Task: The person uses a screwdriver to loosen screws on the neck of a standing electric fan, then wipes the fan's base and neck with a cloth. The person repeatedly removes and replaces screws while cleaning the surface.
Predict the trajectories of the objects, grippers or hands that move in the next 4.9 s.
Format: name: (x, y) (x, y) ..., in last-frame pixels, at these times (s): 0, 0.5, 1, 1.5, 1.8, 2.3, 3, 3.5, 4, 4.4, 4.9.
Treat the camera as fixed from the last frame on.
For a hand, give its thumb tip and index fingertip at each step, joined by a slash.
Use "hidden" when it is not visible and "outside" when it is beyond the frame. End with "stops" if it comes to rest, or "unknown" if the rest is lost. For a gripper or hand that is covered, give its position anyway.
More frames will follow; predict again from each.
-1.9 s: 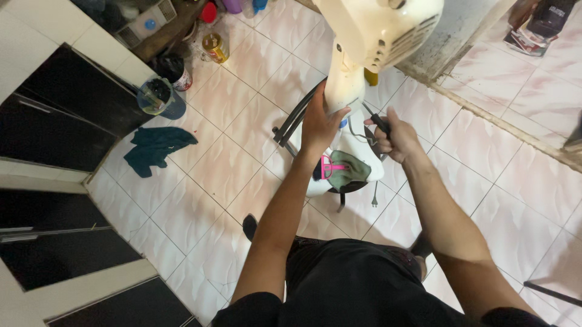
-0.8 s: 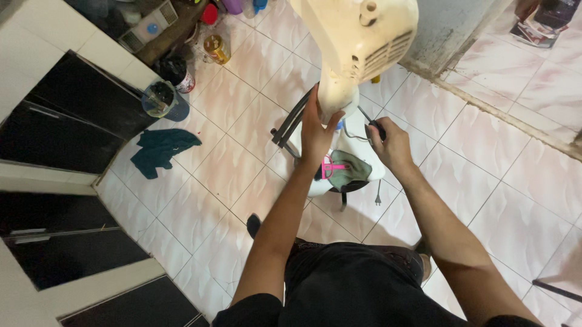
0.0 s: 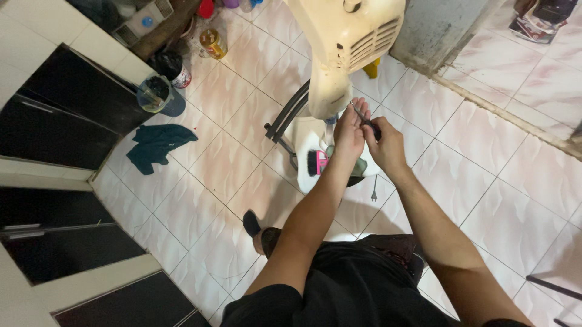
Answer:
black-handled screwdriver: (367, 124) (435, 151) outside outside outside outside outside outside outside (536, 206) (430, 187)
small metal screw: (353, 107) (395, 113) hidden hidden hidden hidden hidden hidden hidden hidden hidden
left hand: (348, 107)/(356, 101) (394, 122)/(391, 113) (469, 135)/(480, 138) outside outside outside outside outside (474, 177)/(474, 171) (363, 210)/(362, 203) (346, 183)/(329, 169)
right hand: (365, 127)/(371, 124) (443, 146)/(427, 148) outside outside outside outside outside outside outside (521, 186)/(507, 186) (427, 162)/(421, 173)

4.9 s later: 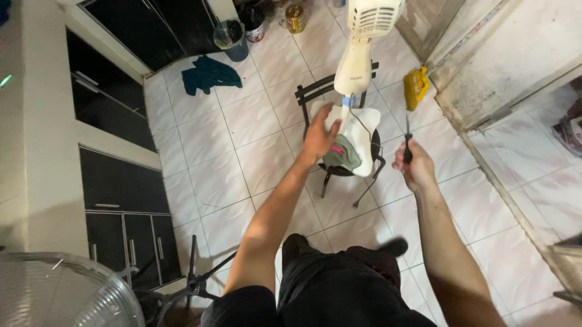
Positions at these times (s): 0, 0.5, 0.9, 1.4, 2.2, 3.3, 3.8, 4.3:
black-handled screwdriver: (407, 144) (377, 55) (376, 72) (359, 93) (321, 142) (338, 138) stops
cream standing fan: (357, 53) (375, 42) (374, 52) (361, 69) (327, 68) (327, 68) (350, 57) (353, 34)
light green cloth: (343, 154) (343, 154) (343, 154) (343, 154) (304, 160) (349, 108) (349, 99) (348, 71)
left hand: (339, 122)/(331, 104) (400, 40)/(365, 28) (390, 50)/(366, 42) (362, 81)/(336, 62) (337, 167)/(331, 159) (314, 122)/(311, 105) (336, 70)/(330, 59) (342, 56)/(340, 43)
right hand: (413, 140)/(403, 148) (398, 54)/(389, 49) (403, 65)/(391, 65) (377, 91)/(372, 92) (331, 137)/(333, 132) (358, 98)/(354, 83) (360, 91)/(357, 76) (329, 82)/(341, 61)

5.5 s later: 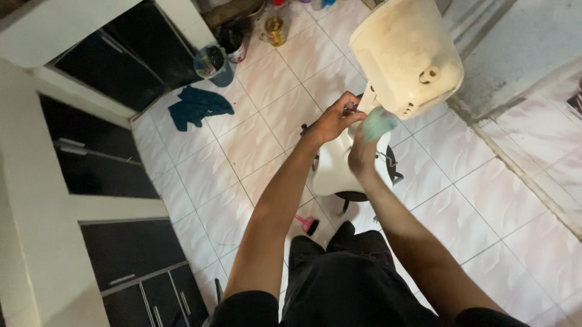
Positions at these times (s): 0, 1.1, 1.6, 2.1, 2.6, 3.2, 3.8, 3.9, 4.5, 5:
cream standing fan: (376, 95) (401, 113) (383, 81) (374, 67) (374, 68) (422, 99) stops
cream plastic fan neck cover: hidden (381, 123) (368, 92) (366, 83) (369, 91) (362, 104) (360, 126) (364, 127) (353, 147) (348, 152)
light green cloth: (377, 124) hidden (400, 98) (392, 105) (410, 156) (436, 117) (426, 114) (393, 115) (409, 133) (426, 134)
left hand: (364, 116)/(357, 106) (383, 144)/(378, 106) (365, 105)/(374, 70) (388, 95)/(350, 73) (387, 99)/(353, 78) (384, 118)/(350, 90) (376, 144)/(359, 109) (379, 143)/(361, 112) (356, 162)/(335, 142) (350, 167)/(334, 146)
right hand: (364, 128)/(368, 112) (426, 112)/(409, 103) (412, 90)/(392, 101) (401, 105)/(391, 103) (441, 150)/(421, 144) (458, 129)/(445, 113) (419, 127)/(410, 124) (390, 134)/(387, 126) (392, 146)/(391, 134) (426, 147)/(422, 137)

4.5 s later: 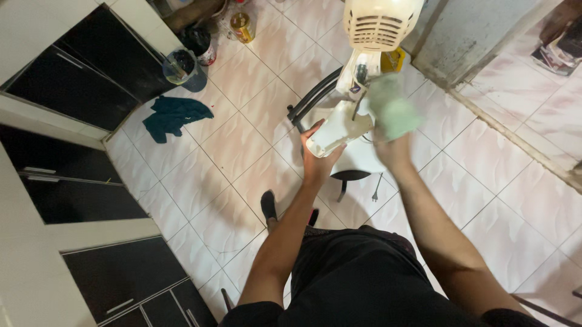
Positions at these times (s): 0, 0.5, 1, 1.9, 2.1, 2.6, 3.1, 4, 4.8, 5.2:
cream plastic fan neck cover: (338, 130) (335, 136) (339, 148) (332, 150) (338, 149) (341, 142) (385, 141) (356, 154) (368, 126) (364, 130)
light green cloth: (393, 107) (410, 107) (361, 149) (349, 132) (368, 129) (408, 117) (369, 153) (392, 131) (387, 138) (398, 131)
left hand: (344, 146)/(319, 128) (337, 151)/(319, 132) (344, 163)/(335, 135) (340, 160)/(335, 134) (337, 162)/(331, 136) (331, 157)/(321, 151) (348, 157)/(352, 156) (344, 144)/(349, 161) (364, 123)/(365, 127) (344, 118)/(358, 122)
right hand: (378, 124)/(376, 111) (412, 120)/(407, 111) (367, 162)/(348, 143) (354, 149)/(354, 130) (364, 144)/(361, 138) (435, 119)/(430, 114) (355, 174)/(364, 151) (370, 139)/(385, 125) (379, 148)/(384, 133) (374, 148)/(389, 129)

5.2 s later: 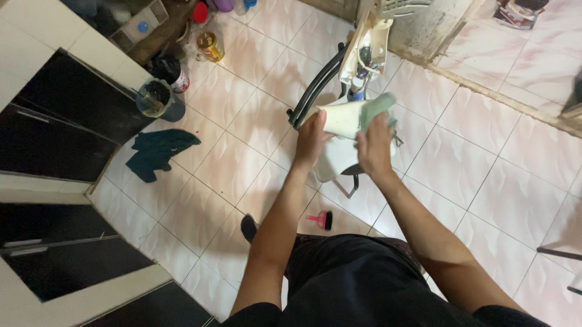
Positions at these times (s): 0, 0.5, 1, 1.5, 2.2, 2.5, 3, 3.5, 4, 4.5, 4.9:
cream plastic fan neck cover: (344, 119) (340, 120) (338, 121) (338, 121) (368, 120) (348, 135) (349, 128) (339, 133) (345, 129) (345, 130) (329, 133)
light green cloth: (377, 111) (382, 97) (374, 92) (384, 97) (338, 102) (367, 126) (368, 119) (343, 104) (419, 93) (400, 105) (343, 122)
left hand: (321, 112)/(336, 112) (312, 123)/(325, 117) (308, 125)/(323, 116) (303, 125)/(322, 117) (316, 123)/(328, 115) (337, 152)/(337, 143) (339, 143)/(343, 126) (344, 157)/(337, 146) (338, 158)/(330, 153) (333, 158)/(326, 156) (324, 150)/(317, 148)
right hand: (358, 134)/(368, 111) (362, 121)/(373, 101) (356, 119)/(366, 95) (364, 123)/(375, 97) (330, 139)/(330, 112) (360, 134)/(354, 116) (385, 132)/(376, 122) (347, 121)/(343, 116) (421, 94)/(426, 81) (415, 119)/(408, 107) (358, 132)/(351, 129)

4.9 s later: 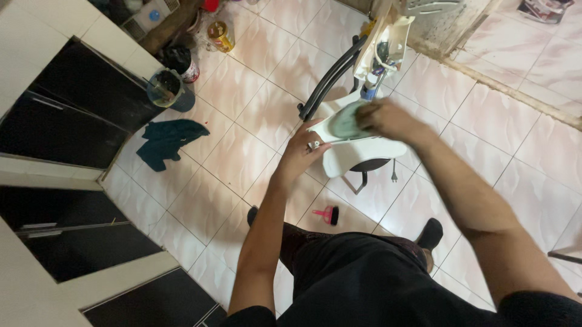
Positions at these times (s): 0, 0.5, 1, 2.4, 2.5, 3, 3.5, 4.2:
cream plastic fan neck cover: (335, 130) (350, 128) (352, 129) (340, 130) (344, 128) (347, 127) (354, 123) (338, 131)
light green cloth: (350, 121) (414, 105) (419, 90) (373, 95) (393, 92) (385, 102) (345, 123) (351, 123)
left hand: (329, 146)/(322, 143) (333, 153)/(327, 153) (332, 157)/(327, 156) (334, 150)/(327, 150) stops
right hand: (364, 131)/(357, 128) (430, 127)/(418, 103) (417, 103)/(418, 92) (387, 99)/(389, 87) (398, 96)/(401, 83) (399, 97)/(393, 89) (349, 142)/(339, 133) (365, 150)/(353, 135)

